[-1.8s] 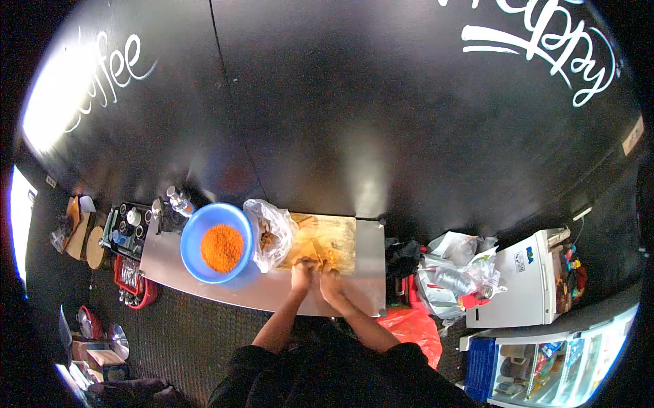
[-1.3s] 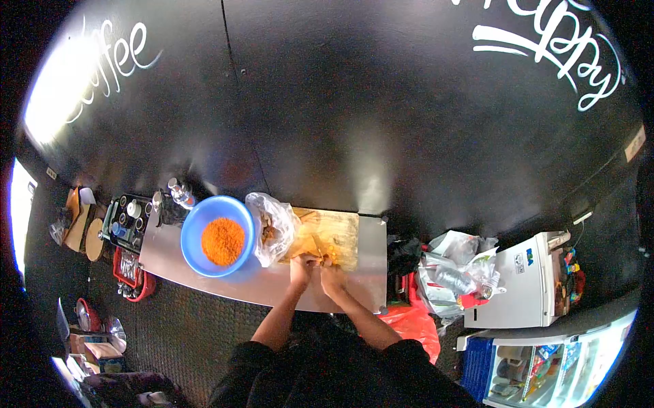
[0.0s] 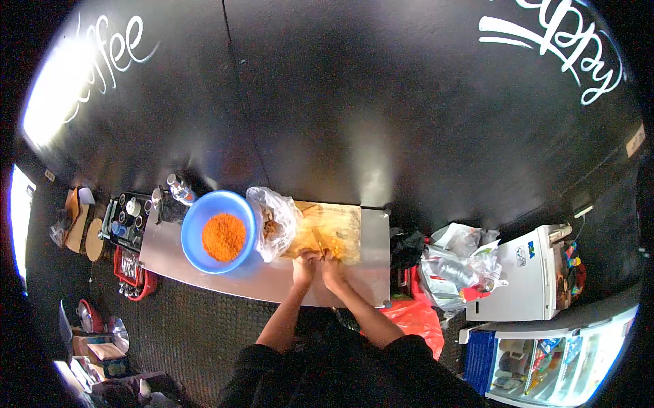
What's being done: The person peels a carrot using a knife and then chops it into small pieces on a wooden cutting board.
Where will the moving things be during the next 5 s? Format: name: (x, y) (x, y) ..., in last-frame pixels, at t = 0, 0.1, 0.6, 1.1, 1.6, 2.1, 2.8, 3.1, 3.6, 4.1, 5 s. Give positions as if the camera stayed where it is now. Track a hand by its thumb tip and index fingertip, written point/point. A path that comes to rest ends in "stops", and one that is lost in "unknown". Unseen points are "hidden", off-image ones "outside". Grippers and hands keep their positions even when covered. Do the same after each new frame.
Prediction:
black-handled kitchen knife: (322, 247) (322, 247) (321, 247) (321, 249) (321, 251) (320, 252) (326, 246) (325, 248) (337, 248) (339, 253) (340, 260)
left hand: (315, 257)/(318, 254) (315, 258)/(318, 255) (316, 257)/(317, 254) (317, 257)/(317, 254) (317, 256)/(317, 254) (314, 256)/(317, 254) (317, 254)/(317, 252) (313, 253)/(313, 249) (335, 251)/(324, 232) (334, 246)/(329, 237) (341, 256)/(341, 251)
right hand: (324, 259)/(328, 256) (326, 259)/(330, 254) (326, 261)/(330, 255) (325, 261)/(327, 255) (323, 263)/(329, 256) (325, 262)/(327, 260) (336, 260)/(341, 251) (338, 265)/(343, 257) (349, 258)/(351, 248) (352, 261)/(351, 250) (354, 268)/(354, 256)

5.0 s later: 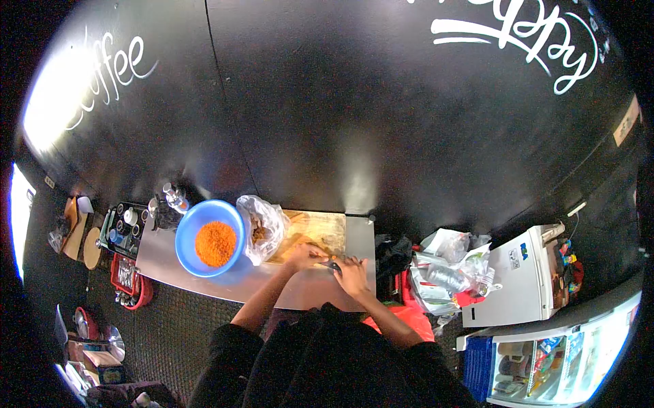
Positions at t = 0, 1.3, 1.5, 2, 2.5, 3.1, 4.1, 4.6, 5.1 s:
black-handled kitchen knife: (323, 263) (311, 255) (316, 251) (328, 259) (328, 259) (330, 257) stops
small orange-brown carrot piece: hidden hidden hidden hidden hidden (300, 245) (324, 256) stops
left hand: (325, 259)/(324, 255) (303, 259)/(304, 256) (300, 253)/(300, 249) (306, 247)/(304, 244) (305, 247)/(302, 246) (302, 245)/(299, 246) (326, 257)/(326, 253) (325, 257)/(325, 255) (329, 252)/(327, 250)
right hand: (337, 270)/(337, 259) (313, 269)/(320, 261) (317, 266)/(324, 259) (328, 275)/(335, 268) (329, 274)/(335, 270) (329, 274)/(337, 269) (331, 263)/(338, 260) (329, 268)/(337, 262) (332, 268)/(340, 257)

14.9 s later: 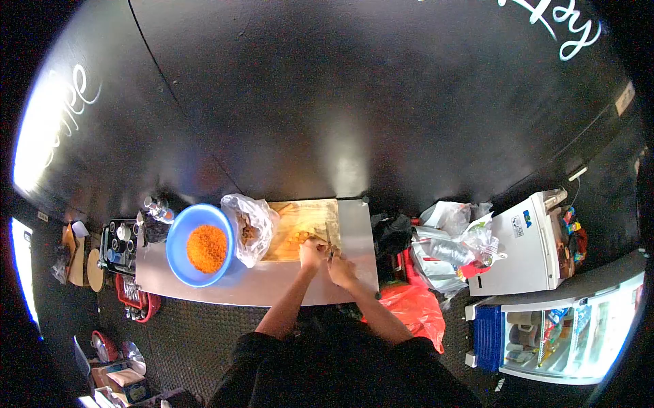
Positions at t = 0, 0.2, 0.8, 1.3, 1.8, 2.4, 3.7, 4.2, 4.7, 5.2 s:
black-handled kitchen knife: (330, 245) (329, 244) (317, 248) stops
small orange-brown carrot piece: (323, 246) (315, 246) (296, 255) (303, 252) (309, 252) (307, 252) (305, 251) (312, 252) stops
left hand: (325, 248)/(326, 245) (318, 245)/(321, 243) (297, 258)/(300, 255) (305, 257)/(306, 256) (311, 254)/(310, 251) (310, 257)/(309, 254) (306, 254)/(307, 249) (314, 251)/(307, 239) stops

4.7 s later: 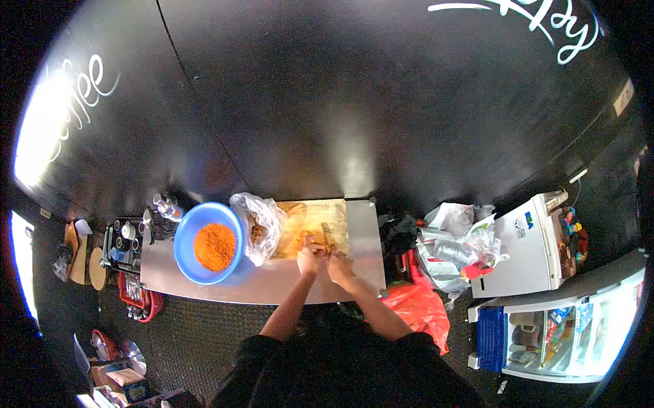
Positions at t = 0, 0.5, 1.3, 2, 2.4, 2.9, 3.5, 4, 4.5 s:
small orange-brown carrot piece: (321, 249) (321, 249) (310, 252) (321, 248) (320, 248) (320, 249) (304, 250) (305, 246) (312, 247)
left hand: (323, 249)/(316, 238) (324, 251)/(318, 241) (313, 254)/(311, 252) (321, 250)/(322, 247) (321, 250)/(322, 247) (321, 249)/(321, 248) (304, 251)/(306, 247) (309, 251)/(307, 250) (315, 251)/(313, 245)

